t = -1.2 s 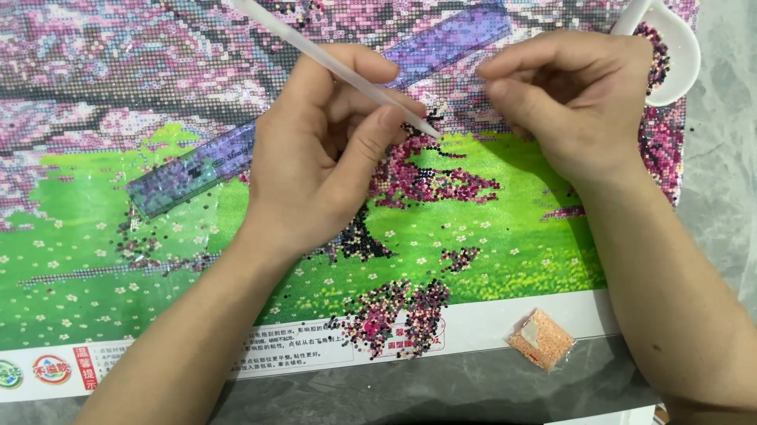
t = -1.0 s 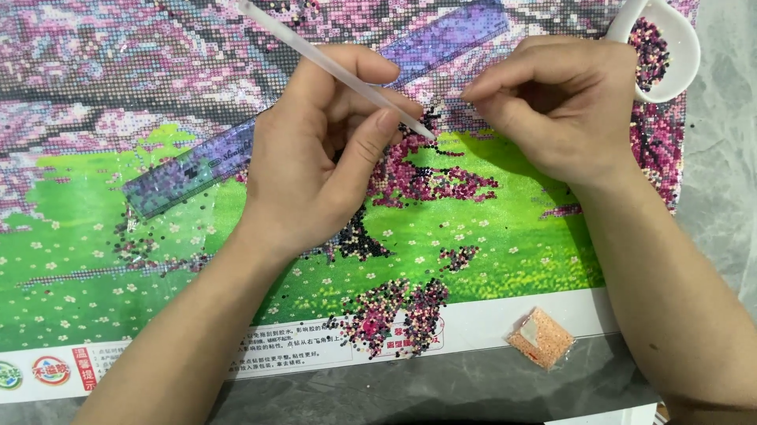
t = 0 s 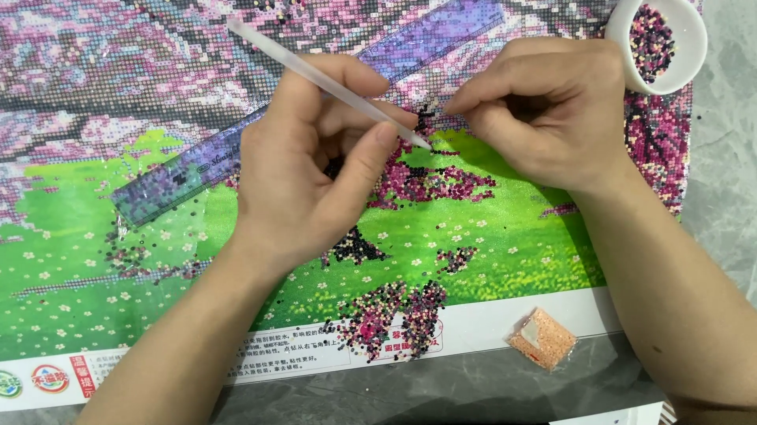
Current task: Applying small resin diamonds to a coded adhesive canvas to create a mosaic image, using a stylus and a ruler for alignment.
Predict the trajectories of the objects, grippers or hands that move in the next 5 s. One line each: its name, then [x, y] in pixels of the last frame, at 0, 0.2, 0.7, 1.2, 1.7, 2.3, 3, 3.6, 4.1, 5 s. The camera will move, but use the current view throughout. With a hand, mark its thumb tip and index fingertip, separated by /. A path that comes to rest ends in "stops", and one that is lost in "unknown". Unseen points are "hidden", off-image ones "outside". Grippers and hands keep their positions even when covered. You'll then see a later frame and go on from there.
translucent white stylus pen: [329, 84] [334, 87] [308, 71] [311, 70] [315, 74] [345, 90] [349, 94] [330, 85] stops
left hand: [391, 128]/[372, 84] [389, 123]/[371, 88] [374, 108]/[352, 76] [377, 109]/[354, 81] [375, 111]/[356, 80] [394, 123]/[381, 98] [393, 127]/[385, 100] [379, 119]/[367, 92] stops
right hand: [475, 92]/[447, 102] [474, 95]/[444, 108] [452, 128]/[426, 143] [446, 129]/[421, 144] [446, 128]/[425, 141] [456, 116]/[432, 138] [451, 127]/[425, 140] [453, 125]/[425, 140] [452, 128]/[425, 143] [458, 125]/[428, 141]

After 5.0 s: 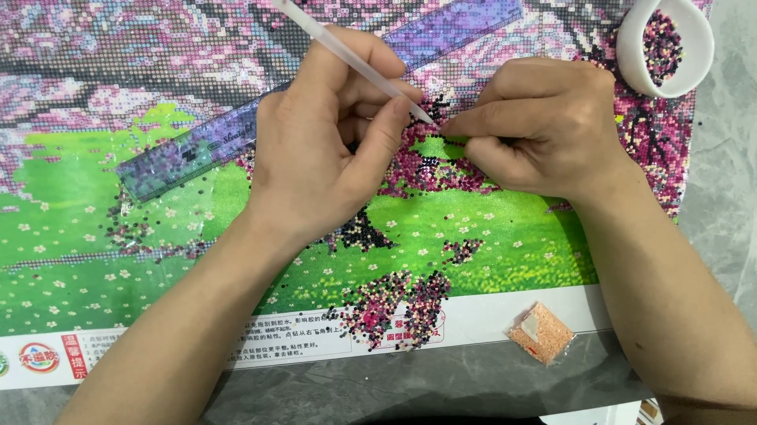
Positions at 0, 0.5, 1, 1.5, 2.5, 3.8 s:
translucent white stylus pen: [354, 60] [359, 64] [358, 64] [355, 60] [376, 79] [356, 104]
left hand: [399, 99]/[389, 69] [404, 97]/[392, 75] [407, 98]/[392, 74] [406, 96]/[393, 75] [414, 112]/[410, 91] [408, 144]/[395, 121]
right hand: [473, 116]/[443, 130] [468, 118]/[441, 132] [469, 116]/[441, 130] [470, 116]/[441, 128] [489, 107]/[449, 113] [442, 186]/[450, 88]

